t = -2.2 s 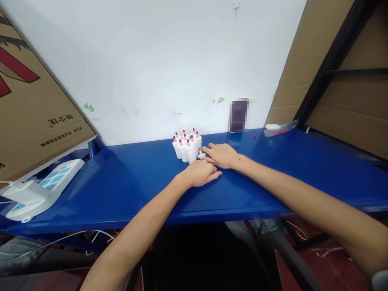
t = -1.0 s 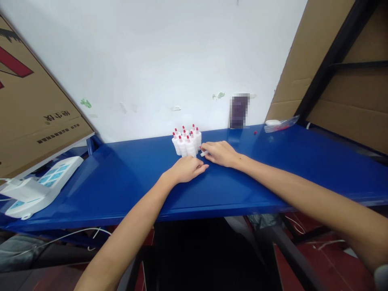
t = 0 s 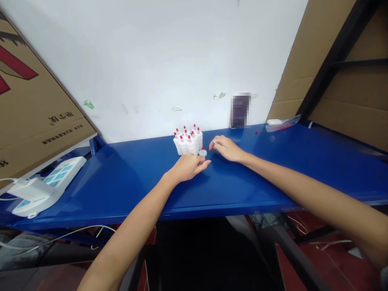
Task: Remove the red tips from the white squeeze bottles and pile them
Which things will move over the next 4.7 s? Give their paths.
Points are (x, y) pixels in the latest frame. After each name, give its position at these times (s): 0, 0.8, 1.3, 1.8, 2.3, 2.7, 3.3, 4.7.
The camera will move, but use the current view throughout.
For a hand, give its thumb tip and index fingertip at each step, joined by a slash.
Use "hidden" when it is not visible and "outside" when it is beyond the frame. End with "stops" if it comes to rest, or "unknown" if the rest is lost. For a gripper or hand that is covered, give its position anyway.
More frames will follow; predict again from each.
white nozzle cap: hidden (217, 145) (210, 154) hidden hidden hidden (213, 141) (204, 148)
left hand: (210, 162)/(197, 171) (210, 161)/(196, 167) (210, 161)/(197, 167) (210, 161)/(202, 164) (210, 163)/(204, 163) (212, 171)/(201, 172) (209, 167)/(208, 166) (203, 152)/(207, 149)
right hand: (214, 145)/(211, 151) (211, 148)/(210, 150) (210, 156)/(212, 162) (205, 158)/(214, 164) (203, 162)/(212, 168) (213, 145)/(218, 155) (212, 146)/(208, 142) (200, 153)/(201, 147)

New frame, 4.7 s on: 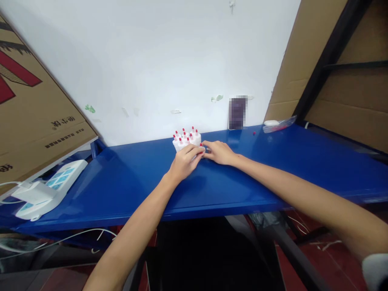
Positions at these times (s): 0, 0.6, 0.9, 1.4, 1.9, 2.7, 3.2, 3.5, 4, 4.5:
white nozzle cap: hidden hidden hidden hidden hidden (214, 142) (209, 141) (204, 142) (202, 146) (203, 148)
small red tip: hidden hidden hidden hidden hidden (214, 137) (208, 137) (203, 138) hidden hidden
left hand: (202, 154)/(205, 151) (205, 156)/(203, 153) (205, 157)/(205, 154) (206, 159)/(206, 158) (203, 156)/(208, 153) (203, 156)/(208, 154) (206, 162)/(208, 161) (210, 163)/(212, 162) (208, 162)/(210, 160) (205, 155)/(206, 154)
right hand: (200, 154)/(200, 149) (208, 145)/(212, 146) (203, 155)/(211, 159) (203, 159)/(204, 155) (212, 147)/(212, 149) (207, 143)/(211, 144) (203, 146)/(205, 140) (203, 147)/(201, 138) (201, 148)/(201, 145) (209, 156)/(200, 140)

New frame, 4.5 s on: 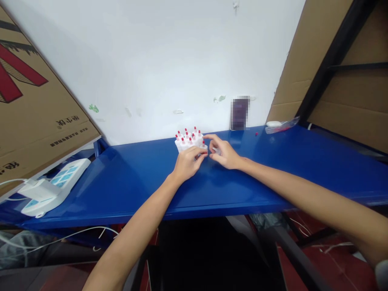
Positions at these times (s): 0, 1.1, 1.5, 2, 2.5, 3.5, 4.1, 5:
white nozzle cap: hidden hidden hidden hidden (214, 149) (202, 139) (203, 144) (209, 150)
left hand: (206, 155)/(208, 154) (203, 158)/(211, 156) (206, 158)/(212, 151) (204, 160)/(211, 162) (205, 163)/(212, 166) (206, 164)/(212, 167) (206, 160)/(213, 162) (205, 155)/(208, 147)
right hand: (211, 156)/(202, 140) (205, 159)/(200, 148) (209, 154)/(202, 150) (215, 147)/(213, 149) (211, 138)/(213, 151) (202, 135)/(204, 137) (207, 132)/(204, 133) (207, 153)/(202, 141)

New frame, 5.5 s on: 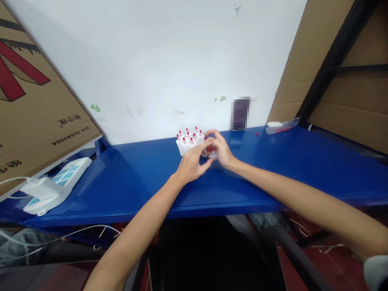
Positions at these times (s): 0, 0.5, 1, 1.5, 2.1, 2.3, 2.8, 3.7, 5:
white nozzle cap: (213, 154) (212, 154) (205, 150) (204, 145) (205, 139) (205, 140) (204, 141) (205, 145) (209, 160)
white nozzle cap: (205, 146) (205, 146) (205, 146) (205, 146) (205, 146) (205, 146) (205, 146) (204, 150) (206, 163)
small red tip: (210, 150) (208, 146) (206, 143) (204, 140) (204, 133) (205, 134) (205, 135) (206, 139) (211, 154)
left hand: (211, 159)/(212, 143) (207, 158)/(213, 145) (201, 154)/(203, 142) (202, 149)/(199, 133) (211, 167)/(216, 167) (211, 168)/(215, 169) (210, 169)/(214, 170) (197, 150)/(198, 155) (216, 160)/(214, 162)
right hand: (209, 144)/(207, 136) (211, 137)/(207, 135) (203, 144)/(203, 152) (204, 143)/(205, 145) (203, 142)/(203, 136) (205, 142)/(204, 136) (212, 138)/(214, 139) (206, 141)/(206, 142) (210, 152)/(220, 155)

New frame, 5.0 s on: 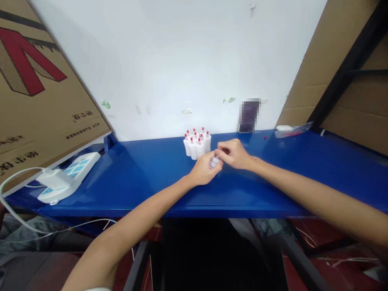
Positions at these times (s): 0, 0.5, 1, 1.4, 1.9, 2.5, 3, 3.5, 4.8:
white nozzle cap: (215, 160) (220, 160) (219, 160) (220, 161) (219, 161) (219, 161) (218, 161) (234, 146) (235, 146)
small red tip: (218, 154) (222, 155) (226, 155) (228, 156) (228, 155) (227, 158) stops
left hand: (222, 161)/(220, 162) (227, 164)/(222, 163) (225, 163)/(224, 162) (226, 166)/(225, 162) (224, 165)/(223, 161) (223, 165)/(223, 162) (223, 166)/(222, 162) (224, 163)/(227, 149) (222, 167)/(221, 166)
right hand: (217, 152)/(226, 156) (221, 154)/(231, 159) (222, 151)/(229, 160) (225, 155)/(229, 158) (227, 155)/(230, 158) (228, 146)/(229, 148) (226, 156)/(228, 162) (240, 141)/(243, 148) (221, 160)/(226, 166)

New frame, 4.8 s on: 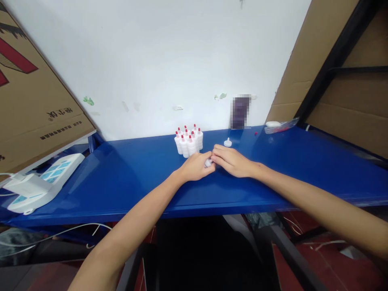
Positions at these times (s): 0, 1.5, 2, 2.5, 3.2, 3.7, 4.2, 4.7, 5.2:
white nozzle cap: (209, 162) (208, 163) (207, 161) (228, 140) (227, 140) (226, 139) (227, 140) (223, 139) (224, 138)
small red tip: (213, 156) (221, 155) (221, 155) (221, 155) (221, 155) (221, 155) (221, 155) (221, 155) hidden
left hand: (215, 165)/(213, 164) (214, 165)/(211, 167) (217, 167)/(215, 151) (207, 150)/(207, 157) (205, 156)/(206, 160) (208, 157)/(208, 161) (208, 157)/(208, 162) (207, 156)/(209, 160) (209, 165)/(210, 159)
right hand: (213, 158)/(218, 164) (224, 156)/(224, 156) (213, 158)/(218, 163) (233, 135)/(233, 139) (232, 136)/(232, 137) (230, 142)/(229, 139) (231, 143)/(230, 140) (227, 147)/(223, 143) (210, 162)/(214, 160)

